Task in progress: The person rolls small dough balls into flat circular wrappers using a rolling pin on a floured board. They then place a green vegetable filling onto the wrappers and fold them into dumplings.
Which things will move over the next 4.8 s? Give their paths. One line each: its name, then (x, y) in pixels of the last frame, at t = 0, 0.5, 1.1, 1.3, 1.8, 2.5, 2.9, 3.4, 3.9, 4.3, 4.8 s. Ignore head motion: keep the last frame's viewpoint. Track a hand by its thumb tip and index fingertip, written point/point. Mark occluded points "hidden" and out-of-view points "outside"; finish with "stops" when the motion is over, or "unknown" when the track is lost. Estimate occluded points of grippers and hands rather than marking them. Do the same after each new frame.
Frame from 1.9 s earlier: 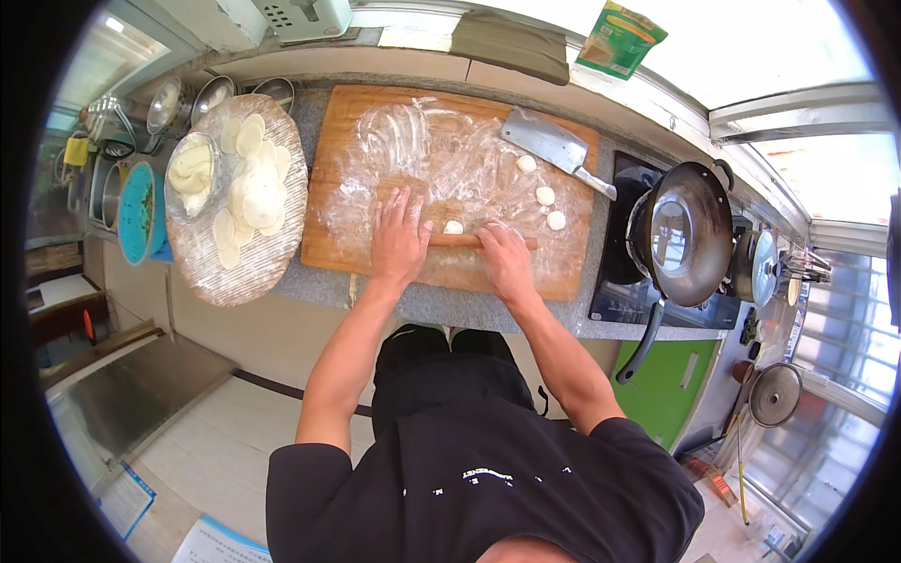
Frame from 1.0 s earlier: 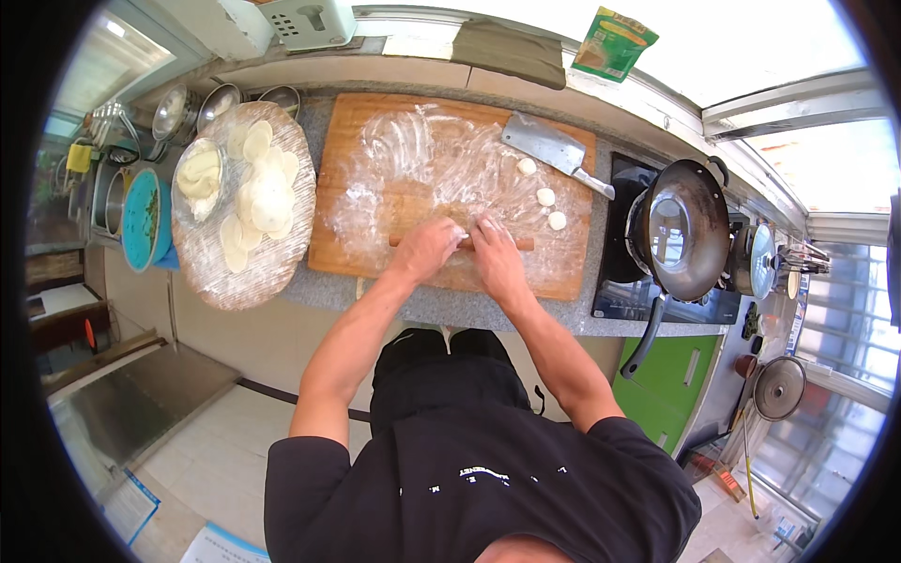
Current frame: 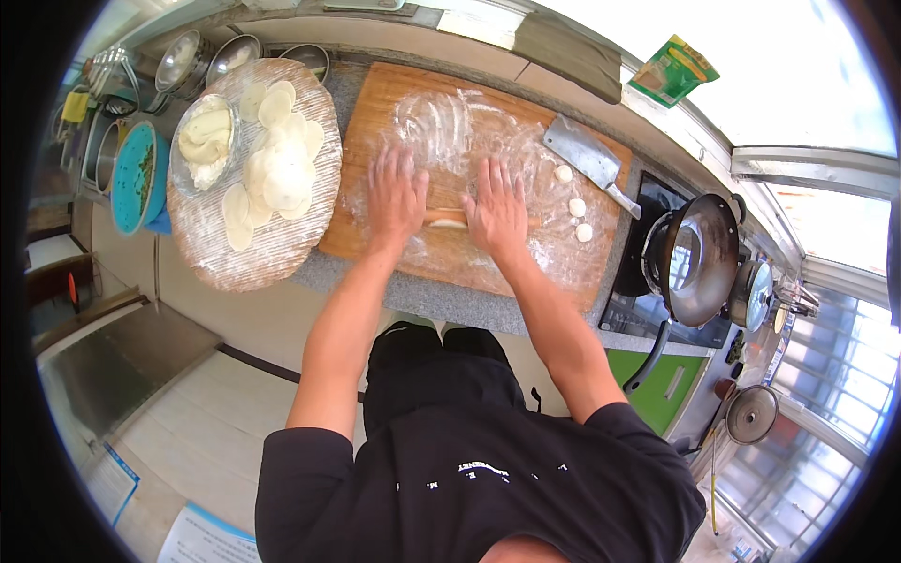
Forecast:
wooden rolling pin: (453, 217) (461, 229) (461, 254) (459, 246) (432, 200) (456, 228) (455, 226) (454, 241) (452, 251) (463, 254) (493, 278)
small piece of white dough: (448, 222) (452, 227) (446, 220) (442, 219) (442, 219) (449, 225) (449, 225) (446, 218) (338, 195) (237, 208) (237, 208)
small piece of white dough: (563, 173) (563, 173) (563, 173) (563, 173) (563, 173) (563, 173) (563, 173) (563, 173) (563, 173) (563, 173) (533, 183)
left hand: (423, 175)/(409, 148) (449, 224)/(446, 218) (445, 205)/(437, 205) (424, 188)/(420, 178) (406, 167)/(387, 140) (439, 231)/(443, 216) (448, 229)/(448, 219) (449, 203)/(443, 200) (317, 186)/(320, 184) (458, 187)/(463, 165) (525, 190)/(535, 182)
right hand: (462, 196)/(487, 158) (449, 232)/(483, 184) (470, 263)/(472, 241) (471, 254)/(468, 236) (443, 180)/(460, 140) (434, 246)/(470, 188) (433, 240)/(471, 187) (463, 261)/(464, 235) (467, 260)/(465, 242) (473, 262)/(472, 247) (505, 288)/(508, 273)

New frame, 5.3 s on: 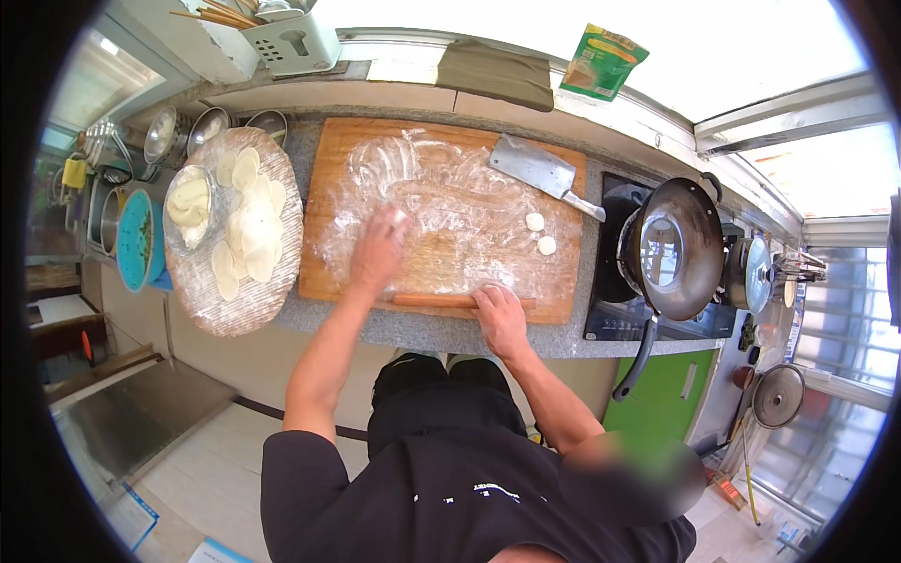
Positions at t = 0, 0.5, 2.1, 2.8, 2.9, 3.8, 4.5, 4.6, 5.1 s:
wooden rolling pin: (462, 301) (462, 303) (439, 272) (445, 241) (446, 241) (407, 197) (423, 212) (425, 211) (434, 230)
small piece of white dough: (398, 218) hidden (425, 270) (428, 213) (424, 210) (409, 195) (416, 210) stops
left hand: (402, 232)/(401, 209) (455, 245)/(461, 212) (420, 291)/(430, 261) (417, 215)/(419, 210) (412, 209)/(414, 204) (361, 168)/(341, 153) (415, 217)/(413, 204) (418, 211)/(416, 203) (415, 191)/(408, 194)
right hand: (476, 312)/(475, 295) (478, 314)/(477, 296) (444, 283)/(448, 251) (459, 251)/(459, 237) (458, 251)/(458, 237) (399, 165)/(405, 127) (405, 210)/(421, 162) (405, 212)/(421, 161) (425, 268)/(431, 215)

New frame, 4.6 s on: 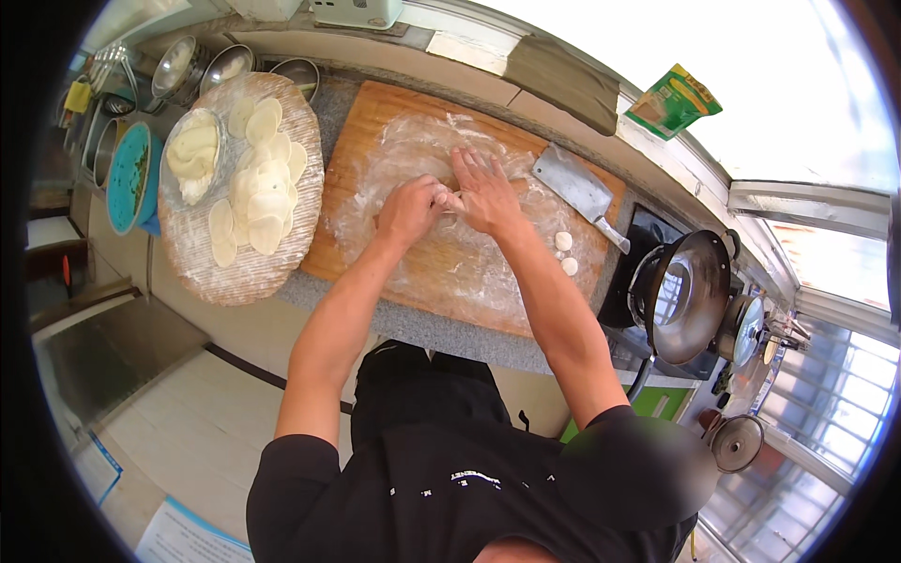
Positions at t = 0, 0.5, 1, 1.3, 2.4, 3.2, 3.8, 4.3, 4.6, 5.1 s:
wooden rolling pin: (453, 204) (460, 226) (455, 234) (452, 231) (590, 282) (495, 238) (478, 195) (472, 224) (474, 222) (472, 252)
small piece of white dough: (446, 200) (443, 199) (434, 190) (354, 212) hidden hidden hidden hidden hidden hidden
small piece of white dough: (563, 241) (563, 241) (563, 241) (563, 241) (563, 241) (563, 241) (563, 241) (563, 241) (476, 220) (448, 210)
left hand: (446, 203)/(446, 193) (445, 179)/(436, 179) (431, 181)/(435, 182) (335, 204)/(347, 202) (555, 251)/(570, 244) (432, 201)/(419, 166) (470, 157)/(461, 119) (463, 238)/(470, 202) (469, 228)/(476, 219) (428, 195)/(418, 198)
right hand: (433, 201)/(459, 149) (443, 264)/(460, 210) (459, 253)/(457, 226) (460, 248)/(461, 222) (569, 312)/(581, 306) (506, 258)/(513, 241) (488, 172)/(522, 141) (454, 229)/(500, 189) (463, 227)/(509, 192) (483, 265)/(482, 244)

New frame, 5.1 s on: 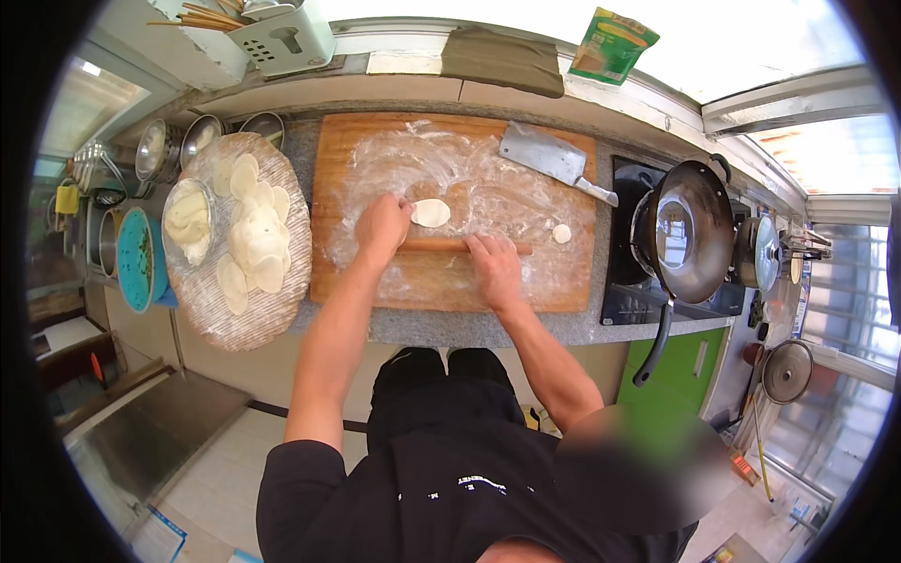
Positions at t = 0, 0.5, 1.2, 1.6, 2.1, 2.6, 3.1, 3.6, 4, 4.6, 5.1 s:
wooden rolling pin: (462, 245) (429, 206) (438, 216) (442, 240) (434, 241) (433, 240) (560, 226) (560, 230) (501, 236) (497, 226) (498, 233)
small piece of white dough: (429, 213) (428, 210) (434, 212) (429, 210) (367, 205) (225, 267) hidden hidden hidden hidden hidden
small piece of white dough: (562, 234) (562, 234) (562, 234) (562, 234) (562, 234) (562, 234) (562, 234) (562, 234) (562, 234) (562, 234) (488, 216)
left hand: (408, 204)/(401, 210) (407, 171)/(389, 146) (429, 213)/(428, 202) (428, 193)/(421, 197) (353, 195)/(362, 195) (229, 260)/(217, 253) (521, 252)/(530, 232) (496, 238)/(503, 208) (467, 221)/(455, 190) (478, 222)/(463, 187) (480, 210)/(477, 206)
right hand: (476, 254)/(469, 235) (441, 201)/(454, 163) (420, 230)/(453, 175) (438, 265)/(448, 226) (449, 246)/(447, 226) (449, 245)/(448, 229) (554, 256)/(567, 247) (561, 260)/(572, 248) (507, 245)/(511, 220) (478, 237)/(513, 185) (505, 243)/(507, 227)

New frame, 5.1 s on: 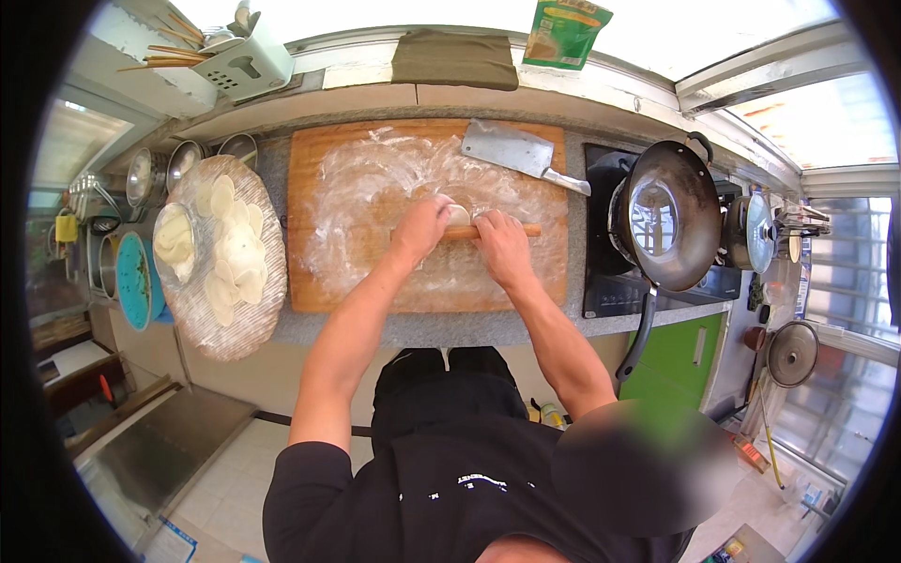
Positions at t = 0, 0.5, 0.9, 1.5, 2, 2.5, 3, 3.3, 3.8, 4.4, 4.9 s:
wooden rolling pin: (466, 232) (441, 226) (423, 198) (442, 219) (450, 249) (460, 202) stops
small piece of white dough: (456, 215) (429, 207) (429, 207) (437, 217) (427, 210) (381, 223) (364, 285) (322, 306) (241, 337) (195, 328) (199, 288)
left hand: (450, 210)/(448, 206) (402, 218)/(384, 200) (386, 166)/(364, 149) (433, 225)/(431, 215) (420, 199)/(415, 201) (356, 221)/(368, 214) (347, 294)/(361, 284) (309, 306)/(324, 301) (224, 332)/(238, 320) (182, 321)/(195, 306) (185, 284)/(200, 268)
right hand: (476, 242)/(477, 225) (454, 234)/(450, 206) (425, 180)/(437, 138) (426, 240)/(444, 178) (460, 261)/(455, 235) (473, 213)/(477, 196) (371, 260)/(361, 267) (322, 284)/(316, 285) (235, 315)/(238, 320) (183, 311)/(187, 313) (192, 266)/(200, 267)

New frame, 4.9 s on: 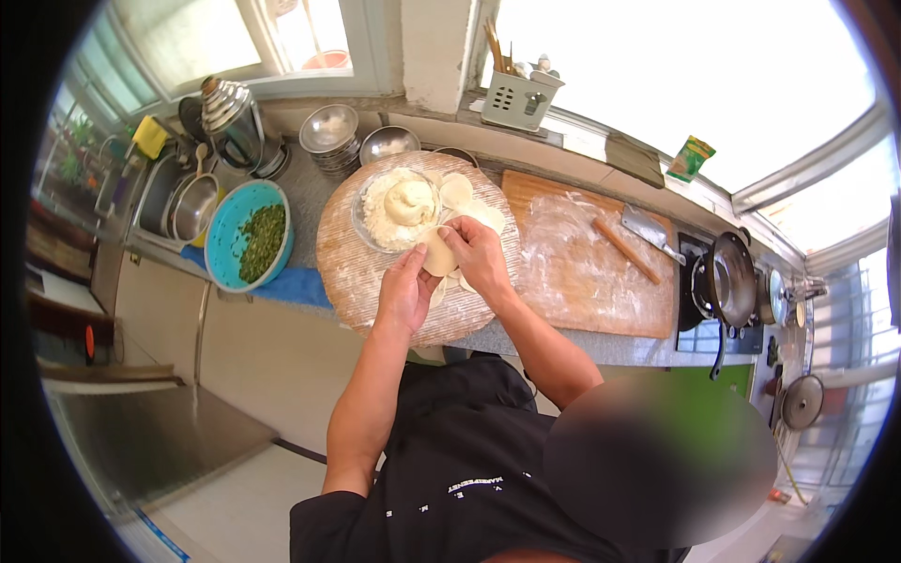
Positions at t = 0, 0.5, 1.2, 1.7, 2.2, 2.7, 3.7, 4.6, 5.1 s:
small piece of white dough: (438, 253) (441, 243) (475, 215) (475, 206) (459, 203) (455, 201) (445, 208) (389, 240) (344, 252)
metal spoon: hidden hidden hidden hidden hidden hidden (550, 60) (397, 232) (334, 281)
left hand: (418, 244)/(433, 238) (429, 230)/(444, 227) (464, 206)/(476, 201) (460, 199)/(471, 195) (444, 196)/(455, 192) (441, 195)/(451, 190) (427, 200)/(437, 195) (372, 231)/(390, 220) (323, 243)/(348, 239)
right hand: (441, 229)/(441, 236) (450, 224)/(450, 229) (483, 198)/(483, 199) (507, 153)/(506, 154) (511, 100)/(516, 86) (518, 75)/(520, 68) (577, 34)/(573, 37) (390, 200)/(406, 200) (342, 242)/(350, 243)

